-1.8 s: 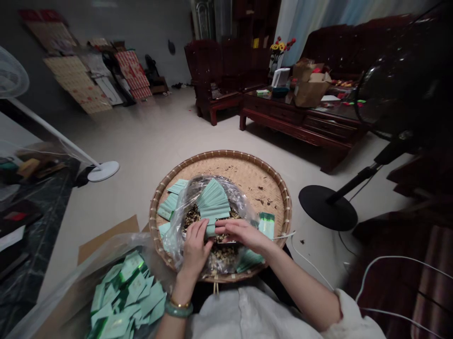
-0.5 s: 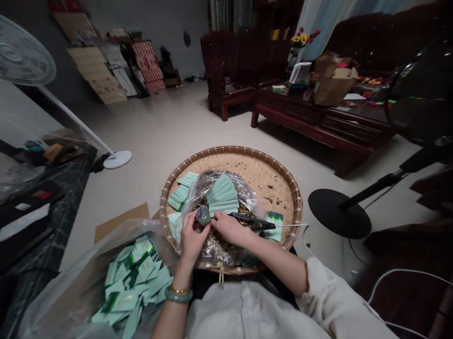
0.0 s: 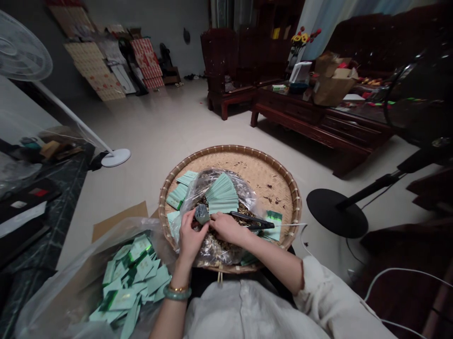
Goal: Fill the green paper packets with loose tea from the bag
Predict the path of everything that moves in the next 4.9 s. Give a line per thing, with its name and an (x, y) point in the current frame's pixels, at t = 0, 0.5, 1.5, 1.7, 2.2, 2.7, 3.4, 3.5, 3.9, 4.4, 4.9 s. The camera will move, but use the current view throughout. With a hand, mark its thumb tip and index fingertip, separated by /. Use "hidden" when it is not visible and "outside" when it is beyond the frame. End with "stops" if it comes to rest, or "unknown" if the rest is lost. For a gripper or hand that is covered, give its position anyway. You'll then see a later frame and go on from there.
mint green paper tea packet: (202, 216) (201, 215) (213, 219) (213, 219) (212, 220) (211, 221) (215, 220) (216, 221) (223, 221) (227, 220) (224, 217)
left hand: (207, 220)/(200, 209) (206, 221)/(199, 208) (213, 226)/(213, 208) (214, 226)/(213, 208) (214, 225)/(212, 209) (214, 225)/(211, 208) (218, 226)/(214, 208) (220, 228)/(216, 209) (225, 233)/(226, 227) (223, 232)/(224, 240) (225, 232)/(223, 230)
right hand: (217, 232)/(211, 227) (218, 227)/(212, 224) (224, 216)/(219, 215) (223, 217)/(218, 214) (214, 211)/(214, 207) (221, 211)/(216, 201) (223, 214)/(216, 213) (222, 222)/(216, 216) (222, 211)/(227, 215) (224, 207)/(230, 212) (229, 210)/(236, 215)

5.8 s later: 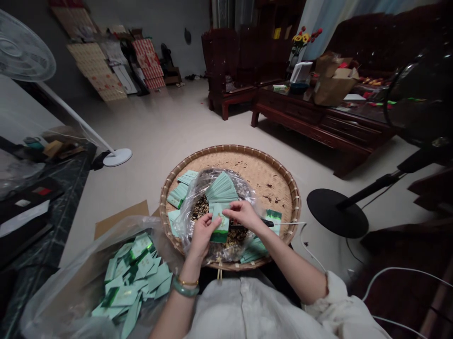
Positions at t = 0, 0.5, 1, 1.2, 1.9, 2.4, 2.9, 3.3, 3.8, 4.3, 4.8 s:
mint green paper tea packet: (221, 226) (213, 227) (216, 224) (218, 223) (209, 223) (218, 234) stops
left hand: (224, 221)/(222, 216) (220, 228)/(223, 221) (215, 228)/(219, 214) (217, 227)/(221, 216) (214, 226)/(216, 220) (216, 222)/(223, 224) (217, 215)/(220, 216) (217, 219)/(215, 217) (216, 221)/(213, 220) (217, 219)/(216, 219) (224, 226)/(224, 224)
right hand: (221, 212)/(228, 217) (226, 230)/(224, 230) (222, 222)/(222, 224) (223, 222)/(226, 223) (224, 219)/(221, 213) (214, 217)/(224, 223) (217, 216)/(216, 205) (218, 216)/(214, 205) (217, 213)/(219, 209) (218, 218)/(224, 218) (220, 215)/(226, 217)

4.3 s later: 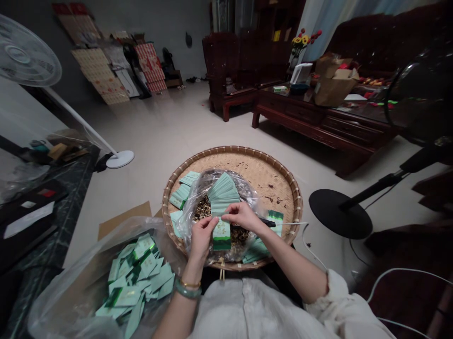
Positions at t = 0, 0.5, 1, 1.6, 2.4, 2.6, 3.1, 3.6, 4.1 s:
mint green paper tea packet: (222, 234) (222, 232) (222, 222) (220, 230) (216, 232) (212, 234) (214, 232) (221, 237) (228, 250)
left hand: (219, 218)/(218, 219) (226, 225)/(226, 223) (230, 233)/(227, 225) (217, 233)/(224, 221) (217, 235)/(221, 225) (213, 235)/(217, 225) (219, 237)/(219, 230) (221, 228)/(224, 225) (224, 231)/(226, 230)
right hand: (220, 218)/(226, 218) (222, 215)/(229, 217) (227, 212)/(227, 213) (229, 233)/(228, 230) (228, 222)/(222, 223) (228, 216)/(222, 213) (215, 248)/(216, 237) (218, 221)/(222, 214) (226, 229)/(231, 230)

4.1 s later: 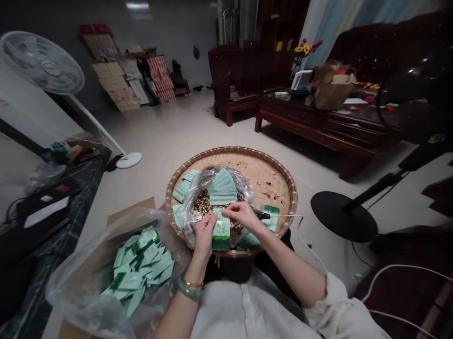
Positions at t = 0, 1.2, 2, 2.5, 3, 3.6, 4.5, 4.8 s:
mint green paper tea packet: (222, 232) (220, 223) (216, 221) (218, 219) (219, 220) (215, 217) (186, 211) (214, 216)
black handheld heat sealer with white cord: (258, 215) (233, 210) (228, 206) (233, 203) (230, 206) (235, 203) (233, 214) (229, 213)
left hand: (218, 214)/(221, 216) (226, 225)/(227, 226) (214, 218)/(218, 221) (214, 217)/(214, 221) (215, 218)/(214, 221) (211, 216)/(210, 220) (187, 213)/(188, 212) (206, 216)/(205, 218)
right hand: (221, 212)/(225, 216) (232, 217)/(229, 208) (226, 209)/(226, 207) (232, 207)/(230, 205) (230, 210)/(229, 207) (237, 210)/(235, 205) (236, 207)/(235, 203) (227, 203)/(224, 200)

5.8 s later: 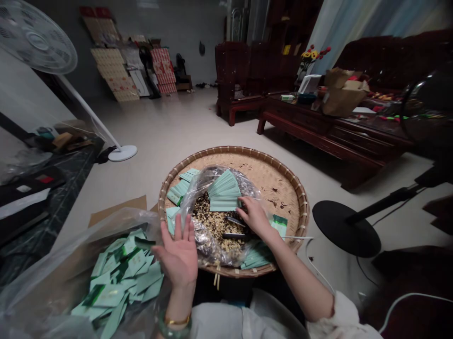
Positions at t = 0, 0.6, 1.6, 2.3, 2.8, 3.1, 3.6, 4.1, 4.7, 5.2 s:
mint green paper tea packet: (188, 234) (141, 235) stops
mint green paper tea packet: (223, 209) (216, 214) (222, 239) (223, 220) (220, 227) (222, 226) (221, 229) (216, 227) (208, 224) (206, 221)
left hand: (150, 241)/(164, 218) (198, 222)/(202, 217) (223, 237)/(216, 220) (211, 225)/(211, 219) (207, 224)/(206, 215) (220, 235)/(219, 215) (217, 238)/(220, 218) (215, 235)/(214, 219) (209, 231)/(203, 214) (207, 229)/(200, 212)
right hand: (238, 207)/(237, 200) (238, 209)/(233, 210) (226, 224)/(225, 219) (227, 220)/(227, 222) (230, 220)/(226, 229) (226, 220)/(231, 233) (226, 226)/(229, 236) (236, 228)/(232, 217) (242, 228)/(236, 210) (224, 222)/(218, 216)

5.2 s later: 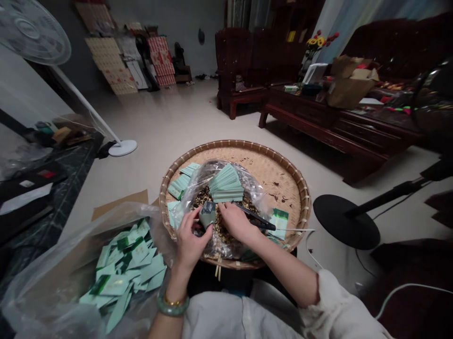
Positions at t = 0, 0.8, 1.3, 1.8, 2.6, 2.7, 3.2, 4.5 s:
mint green paper tea packet: (207, 216) (206, 215) (206, 216) (218, 217) (215, 213) (210, 212) (198, 213) (216, 215)
left hand: (208, 223)/(202, 207) (207, 223)/(201, 207) (208, 223)/(201, 207) (216, 223)/(212, 207) (217, 220)/(207, 203) (213, 219)/(204, 203) (203, 218)/(192, 207) (218, 221)/(212, 204)
right hand: (226, 217)/(219, 210) (217, 225)/(208, 220) (219, 222)/(213, 219) (224, 199)/(222, 193) (231, 196)/(225, 195) (231, 200)/(226, 197) (209, 200)/(200, 192) (226, 209)/(220, 209)

